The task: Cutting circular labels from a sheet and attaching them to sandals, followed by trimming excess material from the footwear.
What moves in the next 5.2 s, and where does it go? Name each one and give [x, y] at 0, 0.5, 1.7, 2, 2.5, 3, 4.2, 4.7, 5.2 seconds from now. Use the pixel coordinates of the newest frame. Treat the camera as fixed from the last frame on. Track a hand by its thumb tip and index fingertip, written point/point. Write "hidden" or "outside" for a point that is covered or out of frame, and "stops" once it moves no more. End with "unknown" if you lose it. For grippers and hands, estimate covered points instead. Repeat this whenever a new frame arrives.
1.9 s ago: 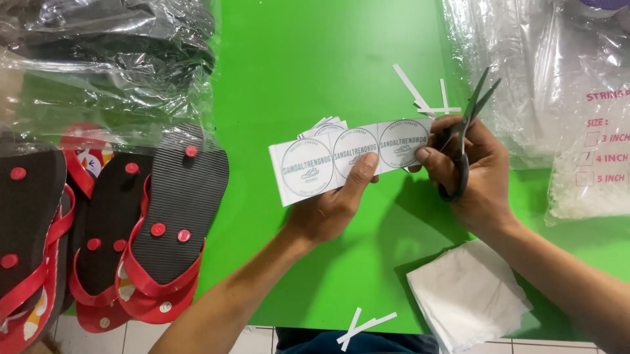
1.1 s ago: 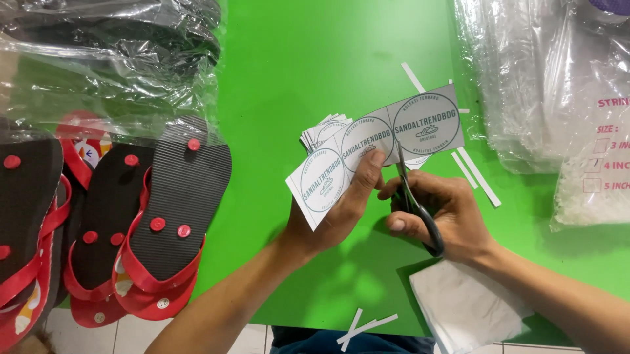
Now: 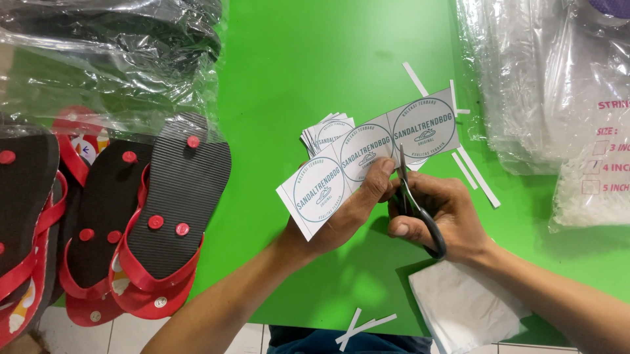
white sheet of round labels: [367, 153] [367, 154] [368, 155] [367, 155] [366, 155] [376, 161] [381, 162] [380, 162] [385, 165]
left hand: [386, 148]/[390, 176] [392, 149]/[396, 177] [399, 152]/[402, 173] [399, 154]/[402, 174] [386, 155]/[390, 181] [401, 157]/[396, 188] [400, 158]/[398, 192] [397, 158]/[396, 195] [395, 161]/[395, 199]
right hand: [387, 225]/[387, 203] [388, 224]/[386, 201] [384, 219]/[389, 207] [385, 217]/[390, 209] [383, 217]/[387, 206] [387, 216]/[392, 205] [389, 211]/[396, 203] [387, 209]/[394, 202] [393, 208]/[400, 202]

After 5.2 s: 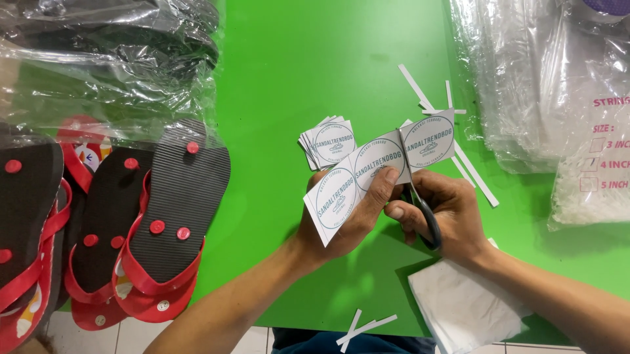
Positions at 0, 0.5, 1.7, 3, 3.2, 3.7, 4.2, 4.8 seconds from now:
black-handled scissors: [416, 197] [416, 197] [414, 186] [405, 203] stops
white sheet of round labels: [378, 167] [376, 168] [353, 178] [382, 132] [387, 141] stops
left hand: [388, 163]/[389, 201] [388, 161]/[390, 200] [384, 151]/[392, 180] [362, 148]/[365, 183] [384, 158]/[371, 193] [380, 158]/[370, 191] [378, 158]/[376, 186] [377, 159]/[377, 185]
right hand: [389, 210]/[396, 203] [387, 208]/[397, 204] [388, 200]/[391, 193] [382, 227]/[381, 201] [384, 230]/[384, 204] stops

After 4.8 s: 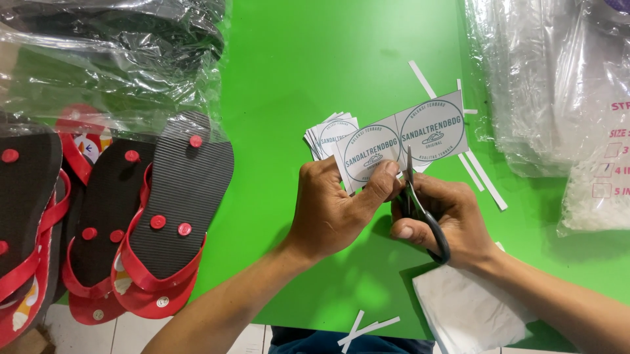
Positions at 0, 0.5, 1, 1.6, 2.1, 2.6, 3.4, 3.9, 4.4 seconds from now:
white sheet of round labels: [400, 142] [400, 143] [400, 143] [401, 142] [399, 143] [391, 144] [394, 149] [397, 150] [400, 155]
left hand: [391, 157]/[389, 184] [394, 157]/[389, 186] [395, 157]/[393, 186] [394, 157]/[389, 189] [397, 157]/[391, 188] [387, 147]/[382, 172] [387, 153]/[384, 179] [390, 156]/[386, 180] [392, 157]/[387, 184]
right hand: [394, 230]/[392, 208] [391, 230]/[391, 207] [391, 229]/[392, 210] [391, 224]/[394, 207] [388, 219]/[395, 211] [385, 224]/[391, 210] [386, 222]/[392, 210] stops

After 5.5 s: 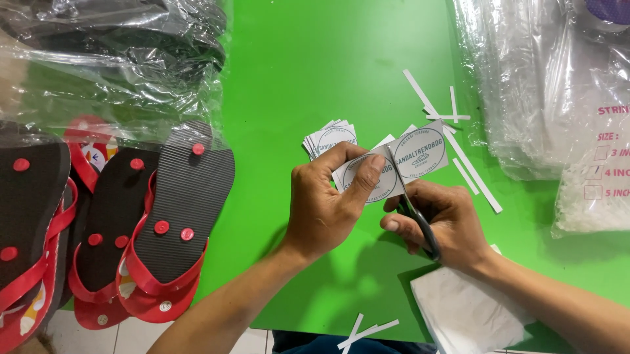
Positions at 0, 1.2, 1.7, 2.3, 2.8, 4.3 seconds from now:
black-handled scissors: [408, 204] [408, 202] [408, 200] [434, 181] [448, 181] [409, 209]
white sheet of round labels: [391, 164] [390, 166] [370, 175] [372, 182] [411, 204] [362, 158]
left hand: [379, 159]/[378, 176] [380, 159]/[377, 176] [380, 158]/[377, 175] [392, 172]/[383, 176] [403, 211]/[392, 211] [377, 164]/[375, 174]
right hand: [383, 225]/[387, 214] [383, 221]/[388, 212] [383, 218]/[388, 209] [391, 198]/[400, 173] [404, 191]/[418, 166] [384, 231]/[386, 208]

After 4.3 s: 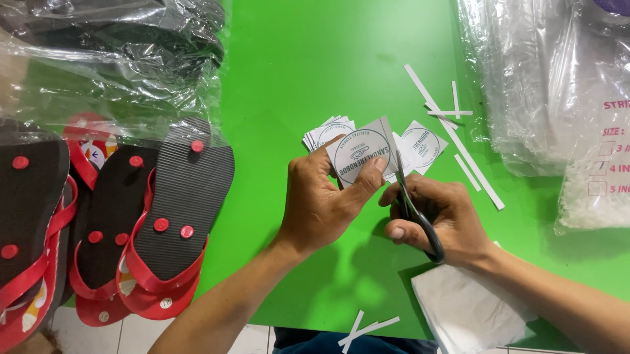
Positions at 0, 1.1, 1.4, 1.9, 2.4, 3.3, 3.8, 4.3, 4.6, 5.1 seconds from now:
white sheet of round labels: [362, 154] [363, 154] [363, 154] [363, 154] [363, 155] [362, 154] [362, 155] [373, 163] stops
left hand: [378, 161]/[375, 172] [377, 161]/[379, 165] [378, 162]/[378, 166] [376, 163]/[376, 169] [377, 161]/[379, 167] [377, 159]/[378, 166] [377, 159]/[379, 166] [385, 169]/[380, 185] [389, 169]/[381, 187] [392, 170]/[379, 193]
right hand: [385, 229]/[387, 205] [388, 226]/[388, 203] [389, 227]/[389, 202] [388, 227]/[387, 203] [387, 224]/[390, 206] [384, 220]/[392, 212] [383, 219]/[392, 211] [387, 219]/[393, 208] stops

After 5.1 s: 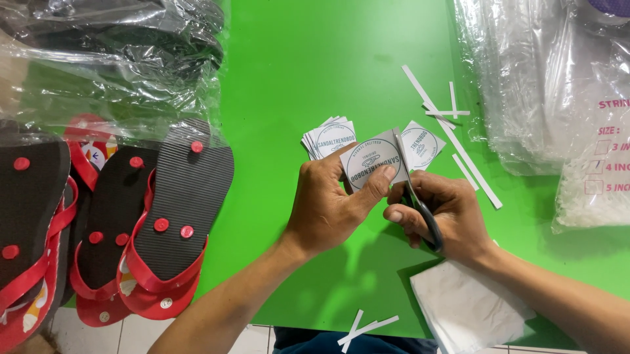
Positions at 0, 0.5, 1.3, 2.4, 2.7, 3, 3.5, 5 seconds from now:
black-handled scissors: [414, 197] [415, 196] [415, 196] hidden hidden [429, 228] [422, 237] [454, 248]
white sheet of round labels: [373, 163] [375, 166] [380, 167] [377, 154] [374, 148] [363, 129] [366, 131] [377, 148]
square-cut white logo label: [422, 147] [422, 147] [422, 147] [422, 147] [422, 147] [422, 147] [422, 147] [408, 164]
square-cut white logo label: hidden hidden hidden [394, 162] [394, 162] [394, 162] [394, 162] [385, 172]
left hand: [388, 169]/[376, 191] [391, 169]/[374, 191] [395, 171]/[380, 194] [381, 158]/[368, 155] [377, 158]/[367, 152] [362, 136]/[370, 116] [352, 135]/[365, 112] [366, 157]/[383, 119]
right hand: [387, 213]/[393, 206] [388, 214]/[394, 206] [388, 212]/[395, 205] outside [469, 352]/[438, 337] [443, 258]/[428, 212] [451, 256]/[425, 226] [415, 173]/[411, 116]

